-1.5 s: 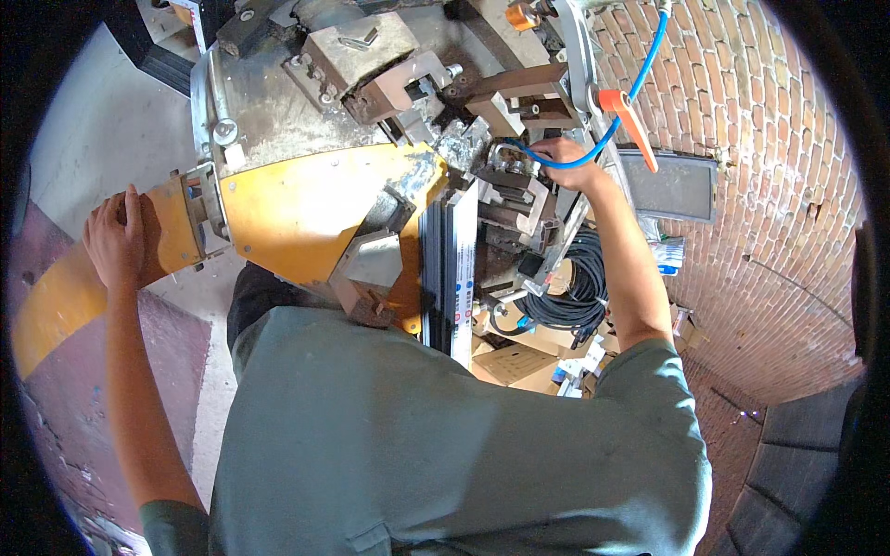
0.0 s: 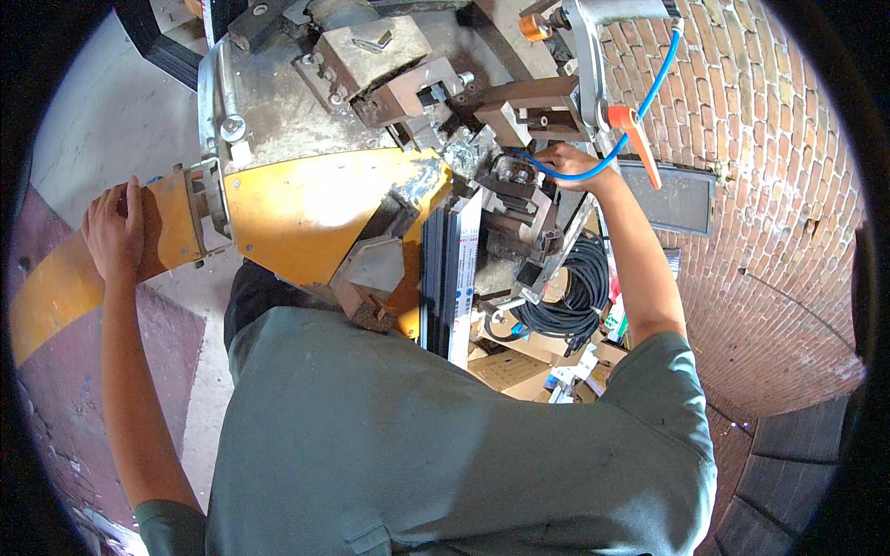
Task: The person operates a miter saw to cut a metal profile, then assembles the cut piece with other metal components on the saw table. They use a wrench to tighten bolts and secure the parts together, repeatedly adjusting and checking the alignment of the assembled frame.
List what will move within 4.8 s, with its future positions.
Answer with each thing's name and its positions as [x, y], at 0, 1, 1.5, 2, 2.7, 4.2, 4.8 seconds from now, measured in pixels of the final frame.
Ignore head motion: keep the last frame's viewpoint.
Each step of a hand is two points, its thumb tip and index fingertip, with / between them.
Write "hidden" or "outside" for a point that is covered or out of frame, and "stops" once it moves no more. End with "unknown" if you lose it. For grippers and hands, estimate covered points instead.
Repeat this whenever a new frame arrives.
silver L-shaped hex key: [515, 158] [514, 159] [516, 159] [519, 160] [544, 157] [515, 160] [516, 165]
right hand: [542, 172]/[535, 164] [545, 174]/[537, 168] [539, 168]/[535, 165] [534, 163]/[539, 166] [573, 171]/[576, 174] [547, 180]/[532, 165] [533, 181]/[533, 172]

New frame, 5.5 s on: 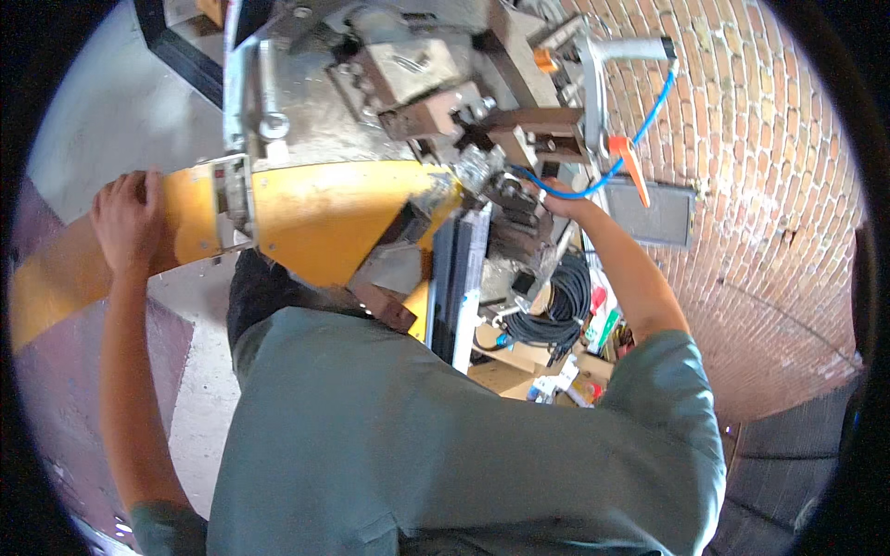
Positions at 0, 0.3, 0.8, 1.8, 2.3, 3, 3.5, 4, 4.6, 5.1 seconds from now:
silver L-shaped hex key: [526, 183] [522, 183] [518, 179] [375, 274] [107, 149] [126, 181] [133, 180] stops
left hand: [152, 173]/[139, 178] [154, 176]/[142, 179] [146, 176]/[134, 178] [367, 286]/[385, 247] [122, 149]/[130, 132] [124, 188]/[125, 172] [124, 191]/[127, 173] stops
right hand: [523, 187]/[528, 190] [522, 186]/[537, 196] [537, 198]/[533, 194] [403, 311]/[411, 289] [535, 207]/[538, 201] [509, 182]/[530, 190] [508, 182]/[530, 198] [510, 182]/[532, 196] [512, 179]/[531, 194] [516, 175]/[534, 184]

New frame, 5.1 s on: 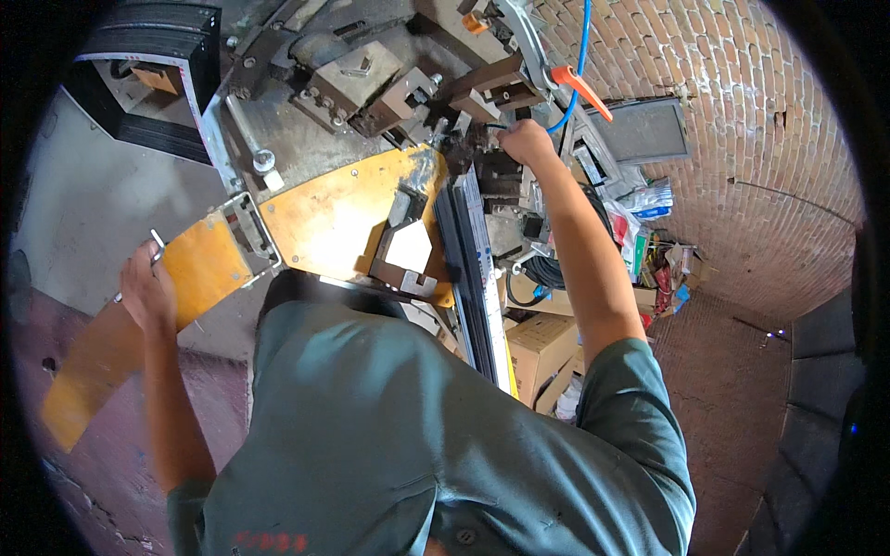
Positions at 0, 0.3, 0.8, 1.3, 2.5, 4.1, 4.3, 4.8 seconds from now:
silver L-shaped hex key: [156, 246] [153, 243] [411, 246] [550, 154] [508, 136] [516, 131] [517, 129] [534, 129]
left hand: [152, 258]/[151, 246] [158, 247]/[153, 234] [462, 272]/[466, 237] [199, 220]/[185, 196] [187, 226]/[173, 226] [189, 222]/[177, 222] stops
right hand: [491, 132]/[513, 135] [489, 152]/[500, 138] [418, 280]/[425, 255] [558, 170]/[556, 171] [511, 144]/[511, 149] [527, 137]/[533, 138] [520, 121]/[539, 139] [547, 109]/[566, 140]

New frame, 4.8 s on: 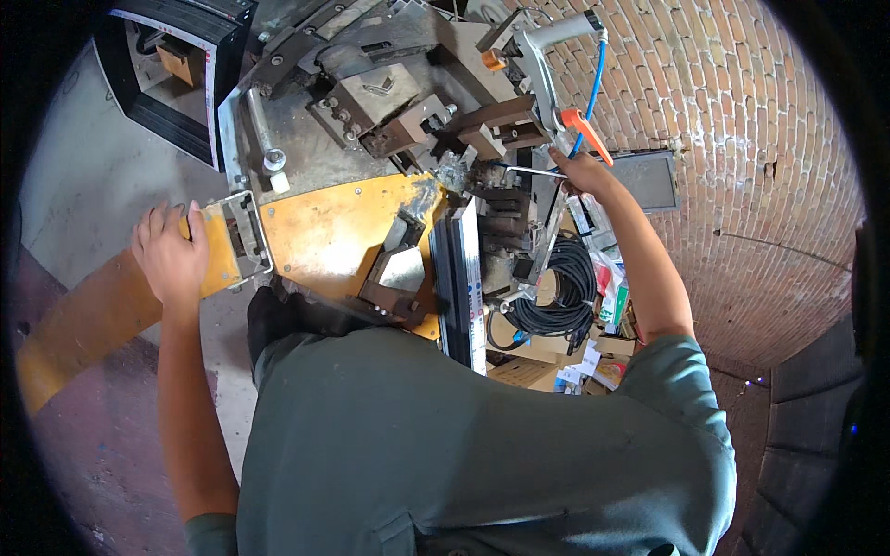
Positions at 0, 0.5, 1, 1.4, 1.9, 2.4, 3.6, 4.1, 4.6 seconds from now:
silver L-shaped hex key: [534, 171] [524, 170] [518, 170] [521, 172] [516, 181] [514, 177] [518, 172] [525, 170] [533, 178]
right hand: [549, 152]/[563, 184] [541, 173]/[563, 180] [542, 173]/[553, 183] [541, 179]/[546, 187] [535, 196]/[528, 188] [537, 194]/[529, 184] [528, 179]/[541, 188] [527, 172]/[542, 176] [541, 188]/[547, 197]

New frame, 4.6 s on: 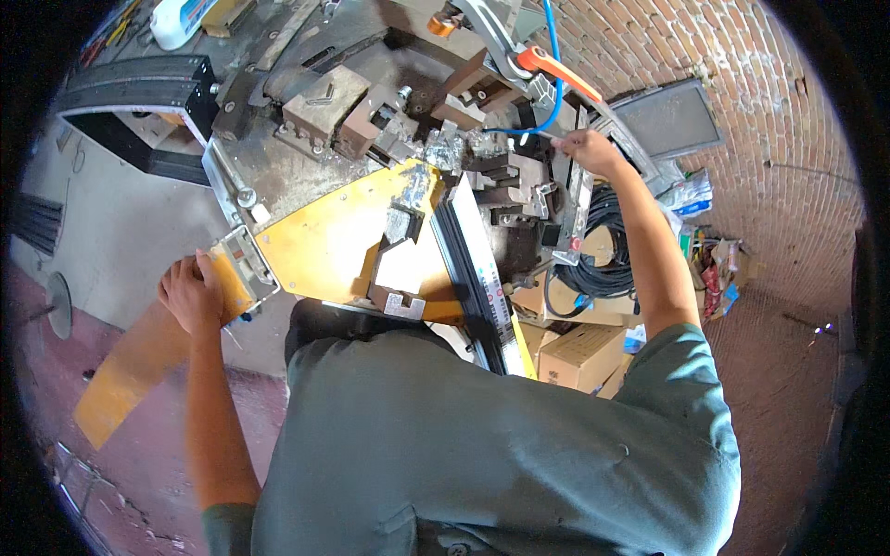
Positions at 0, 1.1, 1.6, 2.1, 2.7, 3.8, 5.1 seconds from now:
silver L-shaped hex key: [542, 135] [526, 397] [541, 363] [574, 250] [561, 177] [555, 184] [579, 190]
left hand: [199, 255]/[196, 264] [215, 235]/[207, 228] [232, 296]/[210, 268] [250, 367]/[235, 349] [227, 390]/[215, 375] [240, 403]/[235, 390] [275, 420]/[264, 408]
right hand: [552, 144]/[564, 152] [519, 405]/[523, 415] [538, 376]/[536, 369] [586, 258]/[564, 255] [576, 179]/[549, 179] [555, 192]/[554, 190] [598, 169]/[595, 169]

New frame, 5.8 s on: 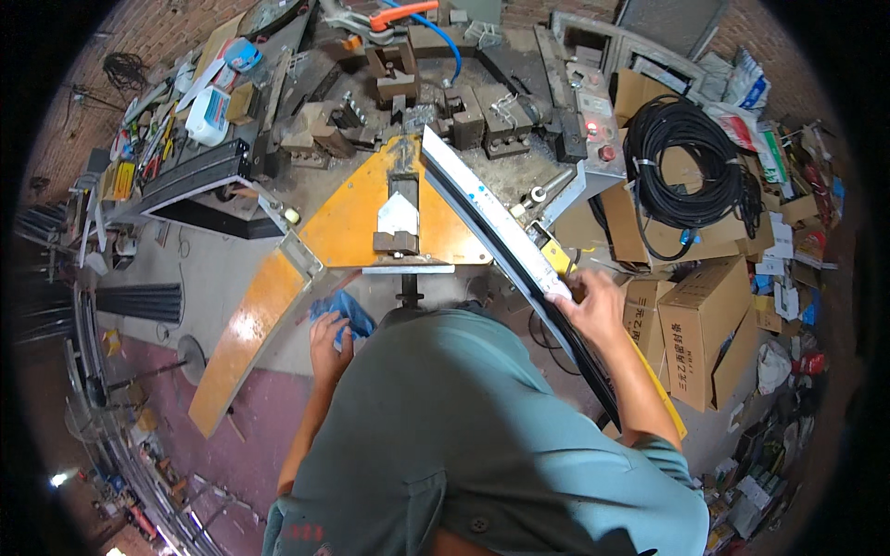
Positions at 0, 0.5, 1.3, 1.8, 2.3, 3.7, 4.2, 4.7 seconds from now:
silver L-shaped hex key: hidden hidden [389, 238] [353, 294] [416, 292] [496, 252] [491, 44] [403, 59]
black aluminum profile with white printed film: [517, 257] [534, 272] [345, 307] [295, 258] [321, 252] [359, 179] [383, 186] [392, 190]
left hand: [346, 330]/[344, 321] [322, 302]/[325, 292] [307, 345]/[278, 311] [244, 362]/[224, 353] [279, 324]/[262, 317] [359, 194]/[347, 171] [406, 119]/[382, 126] [400, 126]/[383, 139]
right hand: [551, 298]/[575, 283] [559, 323]/[585, 307] [334, 334]/[308, 302] [351, 302]/[347, 286] [411, 304]/[417, 295] [502, 258]/[503, 244] [497, 56]/[500, 67] [394, 56]/[405, 65]

